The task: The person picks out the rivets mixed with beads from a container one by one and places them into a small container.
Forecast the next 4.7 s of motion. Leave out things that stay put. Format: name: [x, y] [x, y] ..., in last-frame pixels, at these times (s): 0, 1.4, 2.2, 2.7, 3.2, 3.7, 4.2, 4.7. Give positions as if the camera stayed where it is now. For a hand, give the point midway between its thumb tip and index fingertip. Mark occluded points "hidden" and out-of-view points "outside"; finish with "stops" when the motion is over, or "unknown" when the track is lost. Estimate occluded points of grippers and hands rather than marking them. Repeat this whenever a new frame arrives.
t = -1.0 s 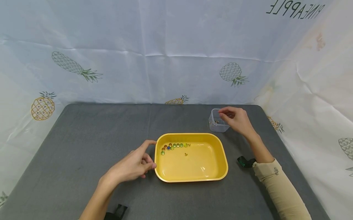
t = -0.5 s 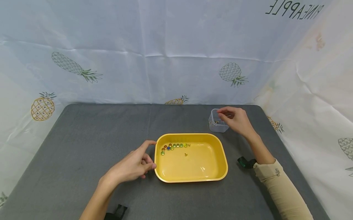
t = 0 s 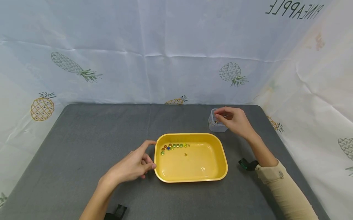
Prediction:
right hand: [216, 116] [196, 138] [187, 152] [185, 157] stops

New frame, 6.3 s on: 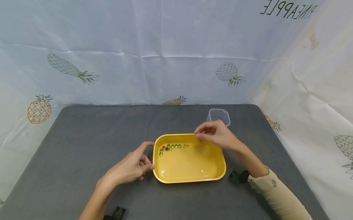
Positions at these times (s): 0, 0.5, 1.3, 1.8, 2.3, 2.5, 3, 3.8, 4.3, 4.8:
small brass rivet: [196, 134] [201, 129] [210, 120] [217, 115] [221, 113] [222, 113] [221, 114] [220, 115] hidden hidden
right hand: [196, 137] [201, 132] [211, 124] [218, 118] [221, 115] stops

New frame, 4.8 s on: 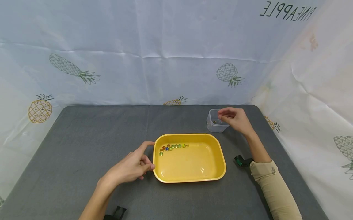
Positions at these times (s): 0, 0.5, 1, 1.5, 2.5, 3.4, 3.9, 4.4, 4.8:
right hand: [220, 116] [219, 116] [220, 116] [217, 117] [197, 131] [188, 147] [186, 152] [187, 151] [186, 155]

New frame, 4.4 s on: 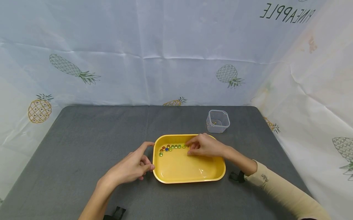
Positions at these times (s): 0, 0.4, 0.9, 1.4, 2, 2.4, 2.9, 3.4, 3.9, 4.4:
small brass rivet: [186, 150] [186, 152] [181, 153] [183, 155] [184, 155] [188, 147] [198, 135] [206, 126] [214, 120] [216, 118]
right hand: [186, 152] [186, 156] [181, 157] [183, 158] [184, 157] [189, 150] [199, 138] [208, 128] [215, 122] [218, 120]

